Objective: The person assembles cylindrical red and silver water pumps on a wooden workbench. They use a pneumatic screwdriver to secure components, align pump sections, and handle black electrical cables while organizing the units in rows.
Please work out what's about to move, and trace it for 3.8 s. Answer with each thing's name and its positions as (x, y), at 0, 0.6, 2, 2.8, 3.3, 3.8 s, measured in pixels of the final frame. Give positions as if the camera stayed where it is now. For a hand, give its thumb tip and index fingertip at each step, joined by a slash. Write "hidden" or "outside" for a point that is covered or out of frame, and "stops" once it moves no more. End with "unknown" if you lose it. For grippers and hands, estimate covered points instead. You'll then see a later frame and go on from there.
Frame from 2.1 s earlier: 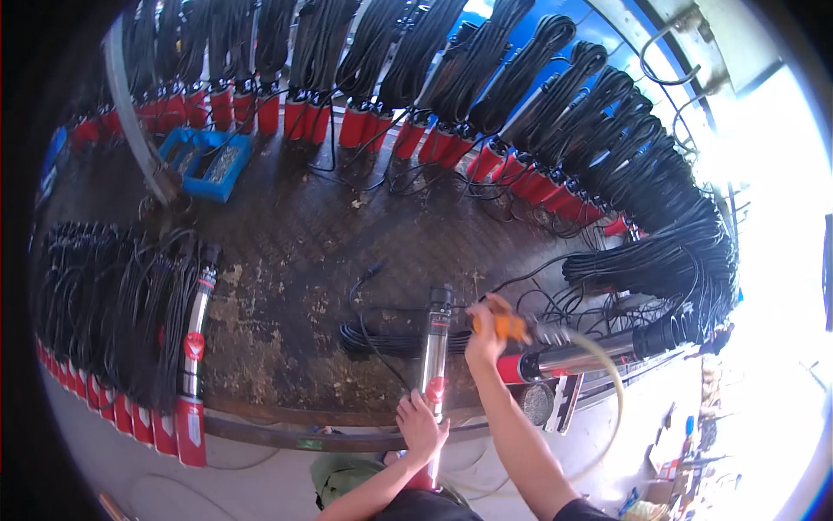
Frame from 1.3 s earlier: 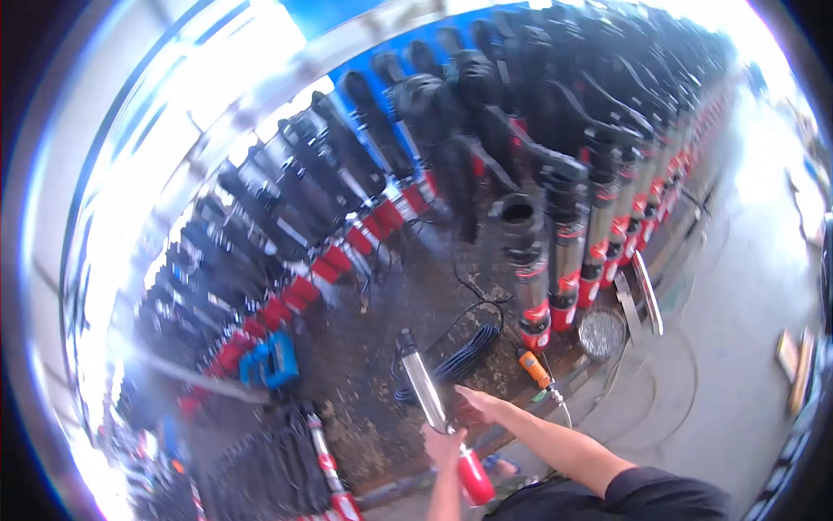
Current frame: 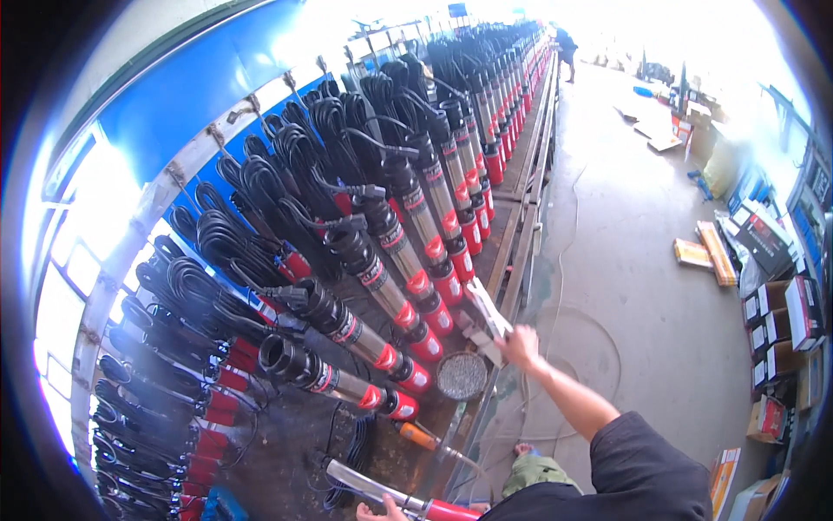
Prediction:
red and silver water pump: (401, 501) (389, 502) (378, 498) (403, 484) (390, 486) (391, 487)
long silver metal cable guard: (489, 314) (434, 495) (341, 422) (324, 442) (376, 461) (363, 476)
left hand: (388, 496)/(361, 506) (395, 476)/(383, 471) (323, 429)/(323, 426) (325, 439)/(325, 437) (310, 440)/(319, 440) (311, 447)/(311, 445)
right hand: (497, 341)/(508, 342) (416, 478)/(407, 451) (336, 433)/(334, 432) (333, 456)/(337, 447) (371, 462)/(371, 453) (373, 486)/(363, 471)

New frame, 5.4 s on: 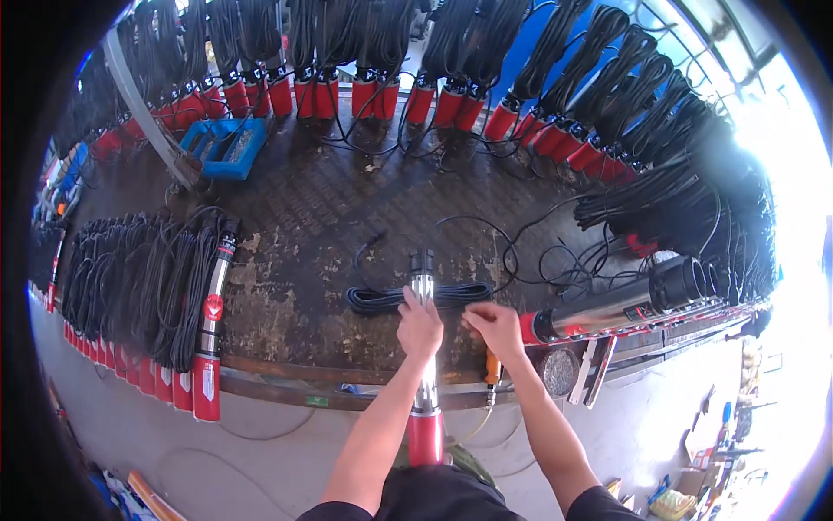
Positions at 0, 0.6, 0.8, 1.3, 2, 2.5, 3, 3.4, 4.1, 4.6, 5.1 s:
orange pneumatic screwdriver: (493, 367) (493, 367) (493, 367) (493, 367) (493, 348) (515, 331) (486, 256) (480, 258) stops
right hand: (469, 314)/(468, 311) (430, 270)/(429, 263) (441, 270)/(440, 267) (428, 283)/(432, 274) (500, 343)/(495, 340) (495, 311)/(490, 295) (463, 252)/(472, 241) (458, 254)/(466, 243) stops

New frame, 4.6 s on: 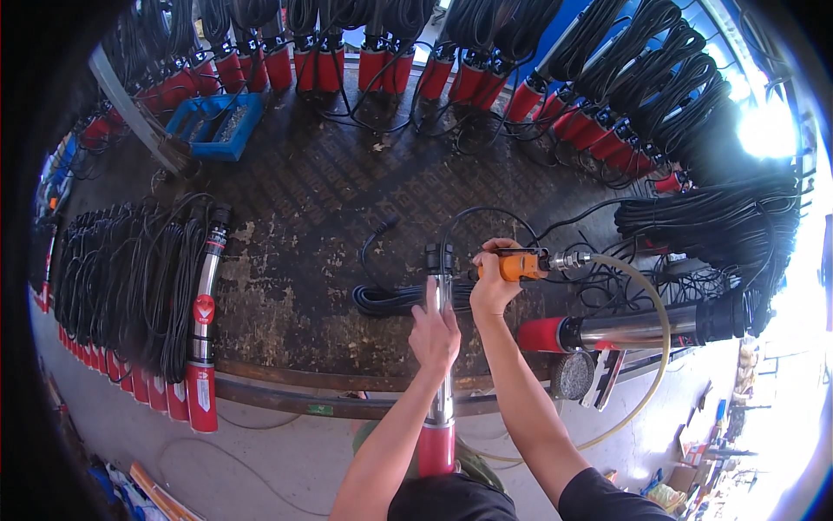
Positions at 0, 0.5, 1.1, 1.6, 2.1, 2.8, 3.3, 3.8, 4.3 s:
orange pneumatic screwdriver: (517, 266) (513, 267) (502, 258) (509, 263) stops

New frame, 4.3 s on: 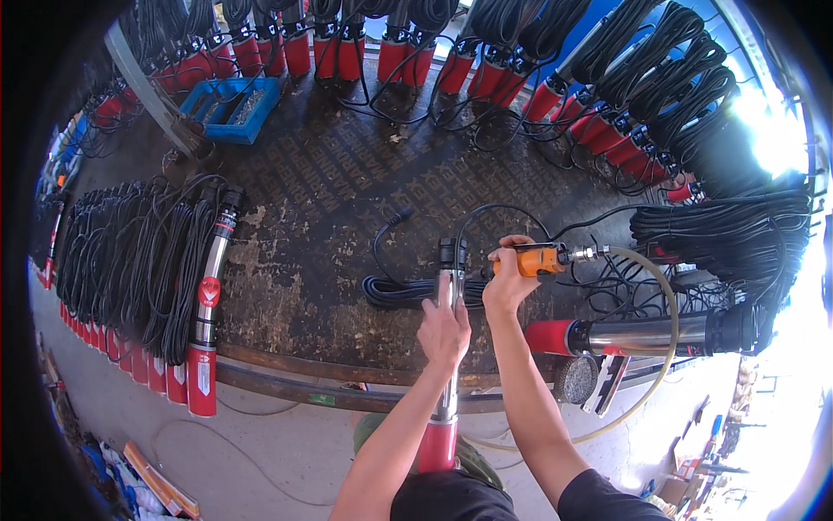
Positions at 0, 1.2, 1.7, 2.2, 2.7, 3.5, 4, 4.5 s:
orange pneumatic screwdriver: (531, 262) (522, 267) (524, 267) (521, 257) (516, 256) (510, 253) (501, 248) (502, 243)
left hand: (461, 303)/(442, 274) (459, 303)/(442, 275) (464, 303)/(447, 275) (468, 302)/(451, 275) (470, 303)/(437, 281) (471, 301)/(443, 292) stops
right hand: (502, 249)/(513, 241) (491, 253)/(498, 246) (495, 253)/(503, 240) (491, 248)/(497, 236) (484, 247)/(488, 238) (476, 248)/(482, 240) (468, 247)/(472, 241) (468, 241)/(471, 233)

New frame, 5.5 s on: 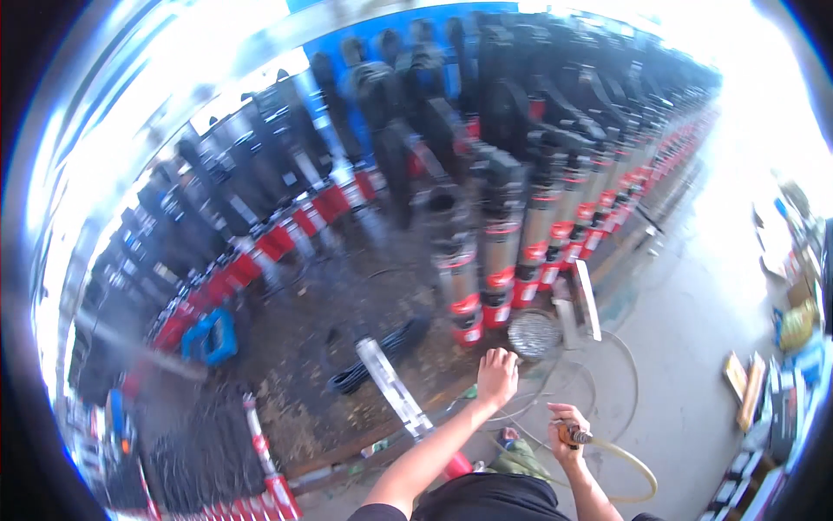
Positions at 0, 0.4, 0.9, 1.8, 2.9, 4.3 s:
orange pneumatic screwdriver: (570, 434) (595, 451) (594, 425) (575, 403) (449, 417) (453, 400)
left hand: (511, 365)/(508, 357) (512, 332)/(513, 331) (518, 332)/(514, 331) (477, 372)/(481, 386) (421, 420)/(427, 422) (416, 425)/(424, 429)
right hand: (551, 422)/(554, 419) (577, 437)/(582, 434) (574, 413)/(579, 409) (542, 397)/(554, 382) (425, 419)/(423, 412) (429, 406)/(425, 395)

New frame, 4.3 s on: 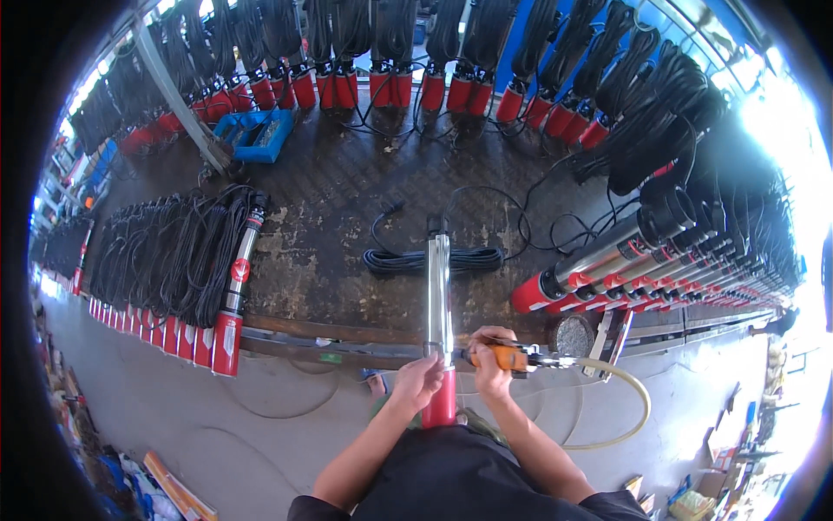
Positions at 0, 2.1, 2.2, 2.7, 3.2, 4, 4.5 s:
red and silver water pump: (440, 326) (434, 325) (436, 322) (425, 323) (368, 292) (263, 295) (232, 314)
coiled black power cable: (433, 260) (433, 260) (433, 260) (433, 260) (433, 260) (353, 176) (249, 214)
long silver metal cable guard: (442, 300) (433, 299) (434, 295) (425, 293) (373, 271) (278, 264) (229, 279)
left hand: (431, 353)/(437, 361) (435, 354)/(426, 368) (435, 352)/(427, 366) (440, 348)/(402, 334) (387, 341)/(353, 319) (284, 309)/(267, 290) (227, 268)/(241, 257)
right hand: (479, 347)/(483, 335) (461, 337)/(466, 335) (462, 332)/(467, 326) (508, 324)/(490, 331) (478, 299)/(473, 301) (364, 221)/(358, 200) (248, 206)/(247, 204)

